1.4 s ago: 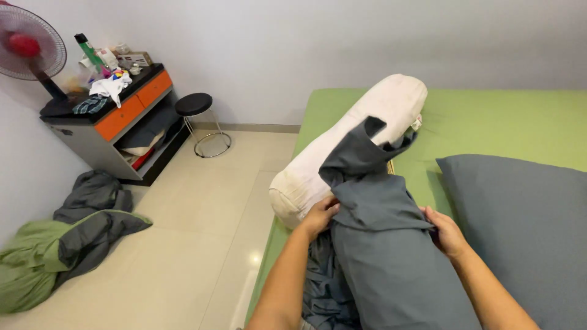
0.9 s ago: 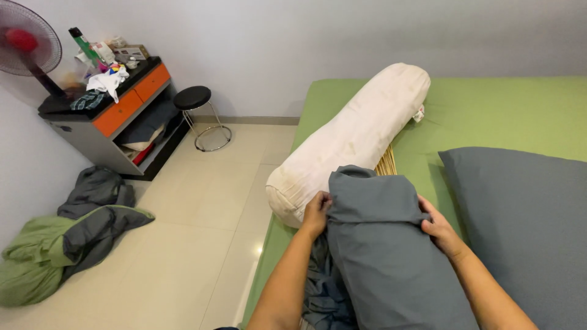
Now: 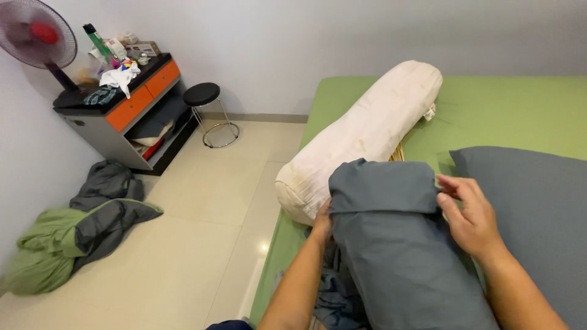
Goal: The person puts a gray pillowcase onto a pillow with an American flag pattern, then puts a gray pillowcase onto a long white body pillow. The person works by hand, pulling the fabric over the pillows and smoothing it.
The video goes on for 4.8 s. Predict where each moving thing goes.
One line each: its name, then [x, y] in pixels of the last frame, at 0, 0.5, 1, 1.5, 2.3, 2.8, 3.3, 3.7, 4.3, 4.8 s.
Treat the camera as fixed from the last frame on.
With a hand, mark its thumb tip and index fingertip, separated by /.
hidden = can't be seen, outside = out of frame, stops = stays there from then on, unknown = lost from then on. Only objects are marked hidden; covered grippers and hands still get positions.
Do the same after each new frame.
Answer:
gray pillowcase on a long body pillow: [402, 248] [402, 243] [420, 243] [418, 244] [415, 261] [404, 271] [406, 270] [402, 270] [387, 281] [385, 288]
left hand: [333, 201]/[343, 195] [345, 204]/[357, 201] [352, 242]/[356, 239] [364, 197]/[354, 180] [377, 251]/[374, 248] [366, 211]/[362, 209] [414, 285]/[410, 283] [360, 227]/[353, 217] [356, 209]/[342, 192] [330, 226]/[312, 221]
right hand: [435, 204]/[433, 181] [393, 225]/[405, 209] [437, 195]/[444, 194] [417, 211]/[424, 210] [420, 203]/[417, 197] [398, 239]/[404, 240] [403, 220]/[395, 200] [413, 219]/[411, 216] [385, 256]/[387, 261] [397, 245]/[386, 223]

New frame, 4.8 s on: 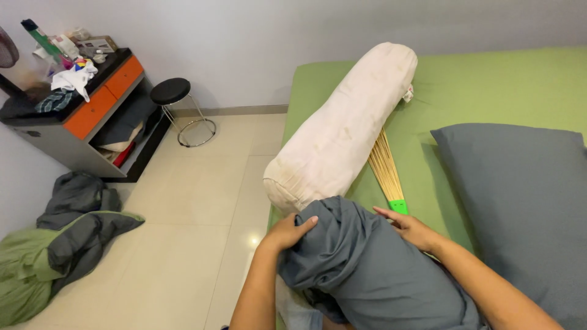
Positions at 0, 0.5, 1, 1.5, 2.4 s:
gray pillowcase on a long body pillow: [378, 270] [380, 254] [379, 265] [381, 287] [406, 245]
left hand: [318, 217]/[301, 213] [286, 167]/[288, 169] [323, 195]/[317, 188] [310, 220]/[302, 215] [321, 158]/[321, 166]
right hand: [385, 227]/[373, 207] [395, 189]/[394, 198] [396, 207]/[392, 215] [384, 233]/[372, 227] [426, 198]/[427, 205]

